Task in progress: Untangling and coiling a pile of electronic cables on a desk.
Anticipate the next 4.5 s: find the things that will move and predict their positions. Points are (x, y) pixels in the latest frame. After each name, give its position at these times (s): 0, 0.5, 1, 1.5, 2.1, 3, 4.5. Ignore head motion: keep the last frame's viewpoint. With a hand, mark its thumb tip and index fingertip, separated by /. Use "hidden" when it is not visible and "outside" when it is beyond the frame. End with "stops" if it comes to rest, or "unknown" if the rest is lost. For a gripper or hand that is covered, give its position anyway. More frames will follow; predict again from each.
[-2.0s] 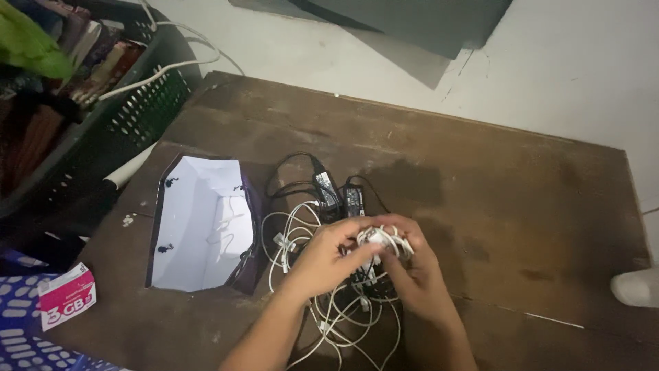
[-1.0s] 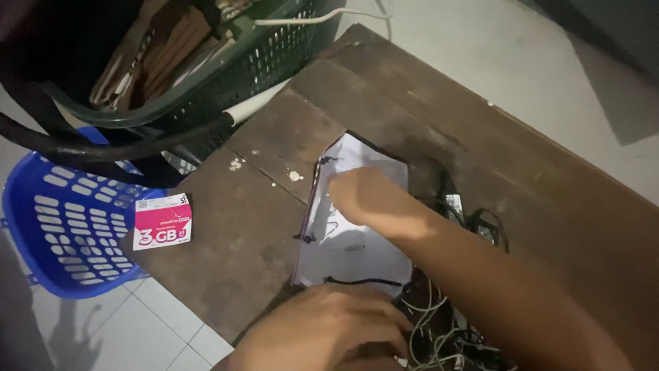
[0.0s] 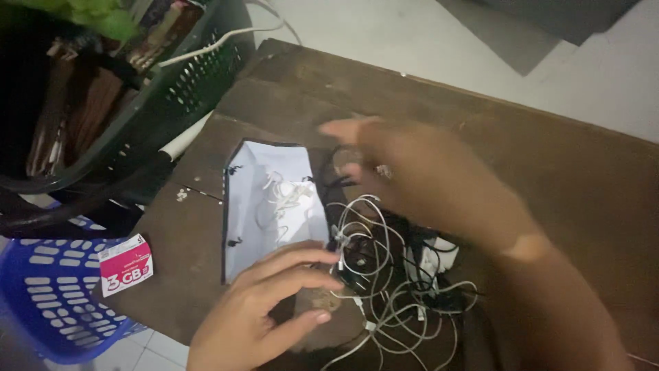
white USB charging cable: (362, 222) (362, 222) (362, 222) (375, 233) (379, 220) (476, 221) (469, 210)
left hand: (324, 319)/(334, 288) (428, 256)/(445, 237) (378, 222)/(381, 201) (361, 241)/(369, 226) (353, 200)/(353, 186) (462, 238)/(469, 223) (456, 229)/(466, 216)
right hand: (350, 177)/(323, 130) (486, 232)/(486, 199) (449, 246)/(443, 220) (403, 237)/(403, 227) (406, 233)/(411, 232) (528, 224)/(525, 224) (469, 221)/(464, 196)

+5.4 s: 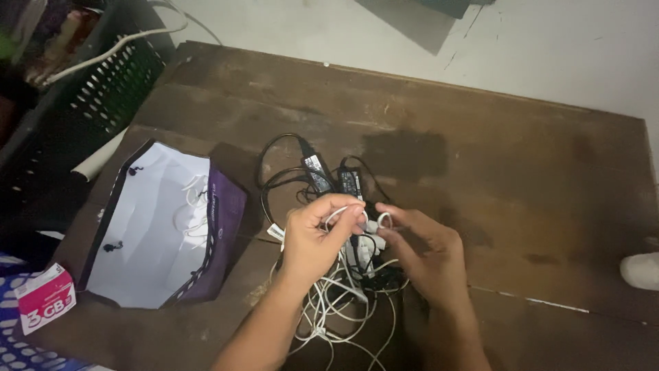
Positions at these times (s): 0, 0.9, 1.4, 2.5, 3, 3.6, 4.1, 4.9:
white USB charging cable: (367, 217) (373, 222) (368, 232) (393, 218) (394, 223) (390, 215) (400, 221) (380, 218)
left hand: (356, 211)/(359, 205) (380, 232)/(379, 212) (364, 232)/(369, 227) (377, 236)/(364, 251) (363, 223)/(363, 234) (359, 211)/(365, 217) (378, 232)/(379, 230) (370, 225)/(377, 216)
right hand: (385, 232)/(386, 203) (375, 235)/(387, 195) (363, 241)/(373, 207) (427, 175)/(415, 181) (385, 205)/(385, 203) (382, 210)/(382, 223) (377, 207)/(390, 222) (375, 213)/(360, 203)

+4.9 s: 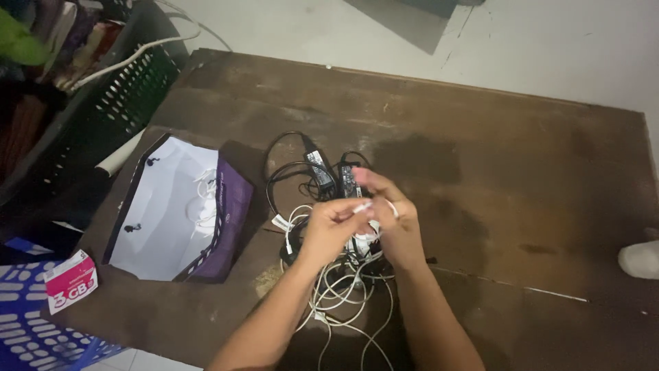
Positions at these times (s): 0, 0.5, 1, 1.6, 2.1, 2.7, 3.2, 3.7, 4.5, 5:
white USB charging cable: (379, 207) (360, 199) (399, 191) (397, 190) (383, 196) (367, 205) (358, 206) (359, 212) (367, 212) (378, 197)
left hand: (371, 216)/(377, 207) (350, 200)/(358, 189) (358, 238)/(366, 240) (344, 216)/(346, 190) (354, 237)/(356, 233) (358, 216)/(360, 213) (361, 207)/(352, 207) (352, 211)/(361, 201) (343, 225)/(336, 220) (363, 199)/(358, 199)
right hand: (373, 201)/(359, 192) (373, 209)/(365, 204) (414, 201)/(403, 200) (427, 200)/(411, 204) (389, 207)/(381, 205) (371, 226)/(368, 215) (360, 220)/(357, 217) (371, 220)/(362, 228) (379, 218)/(368, 214) (376, 215)/(374, 208)

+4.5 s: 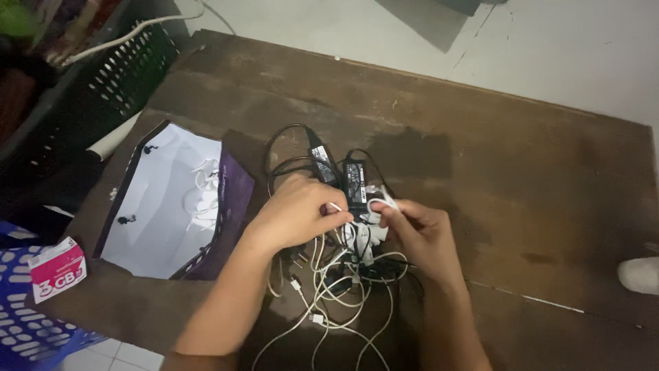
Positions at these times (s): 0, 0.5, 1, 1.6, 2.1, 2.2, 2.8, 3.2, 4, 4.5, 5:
white USB charging cable: (375, 206) (387, 191) (397, 186) (392, 185) (455, 185) (443, 189) (378, 196) (392, 184) (394, 191) (389, 195) (384, 189)
left hand: (351, 218)/(343, 212) (372, 192)/(366, 192) (375, 194)/(381, 189) (379, 220)/(386, 172) (362, 220)/(371, 231) (359, 214)/(364, 222) (363, 204)/(371, 197) (366, 213)/(373, 205) (371, 229)/(365, 222) (349, 195)/(340, 208) (360, 205)/(370, 192)
right hand: (386, 213)/(375, 208) (383, 209)/(381, 202) (385, 205)/(386, 196) (390, 201)/(377, 192) (478, 203)/(477, 200) (473, 204)/(463, 208) (377, 205)/(367, 207) (398, 199)/(383, 181) (402, 196)/(392, 199) (397, 201)/(385, 214) (380, 196)/(360, 183)

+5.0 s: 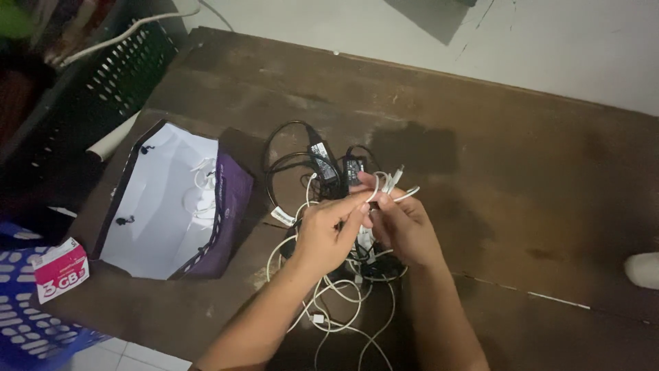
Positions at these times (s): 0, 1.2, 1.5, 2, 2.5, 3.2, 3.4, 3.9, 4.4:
white USB charging cable: (386, 188) (379, 210) (376, 199) (369, 194) (417, 178) (398, 188) (421, 183) (425, 179) (399, 185)
left hand: (362, 206)/(372, 192) (377, 234)/(383, 170) (362, 204)/(363, 177) (358, 188)/(361, 181) (368, 227)/(372, 214) (370, 199)/(374, 201) (371, 207)/(376, 200) (361, 195)/(367, 199) (359, 196)/(367, 202)
right hand: (382, 195)/(362, 182) (388, 213)/(377, 227) (379, 203)/(370, 212) (382, 201)/(365, 205) (429, 185)/(412, 191) (383, 208)/(380, 195) (405, 198)/(401, 184) (416, 192)/(413, 182) (403, 196)/(394, 195)

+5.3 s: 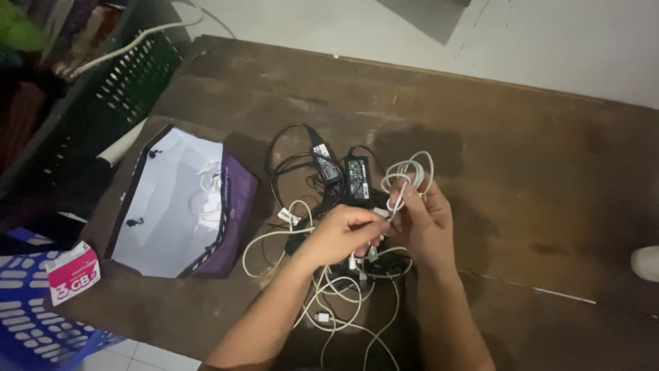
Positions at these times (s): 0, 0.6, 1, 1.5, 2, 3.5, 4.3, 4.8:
white USB charging cable: (407, 180) (408, 179) (384, 194) (416, 184) (386, 199) (385, 197) (392, 205) (371, 191)
left hand: (383, 226)/(389, 233) (341, 187)/(344, 163) (354, 176)/(362, 165) (377, 216)/(385, 228) (361, 224)/(355, 240) (350, 204)/(364, 228) (383, 224)/(389, 176) (367, 197)/(370, 175)
right hand: (410, 189)/(403, 185) (393, 194)/(390, 192) (379, 220)/(371, 217) (404, 188)/(399, 174) (373, 217)/(365, 205) (375, 221)/(367, 205) (388, 222)/(380, 219) (368, 202)/(371, 196)

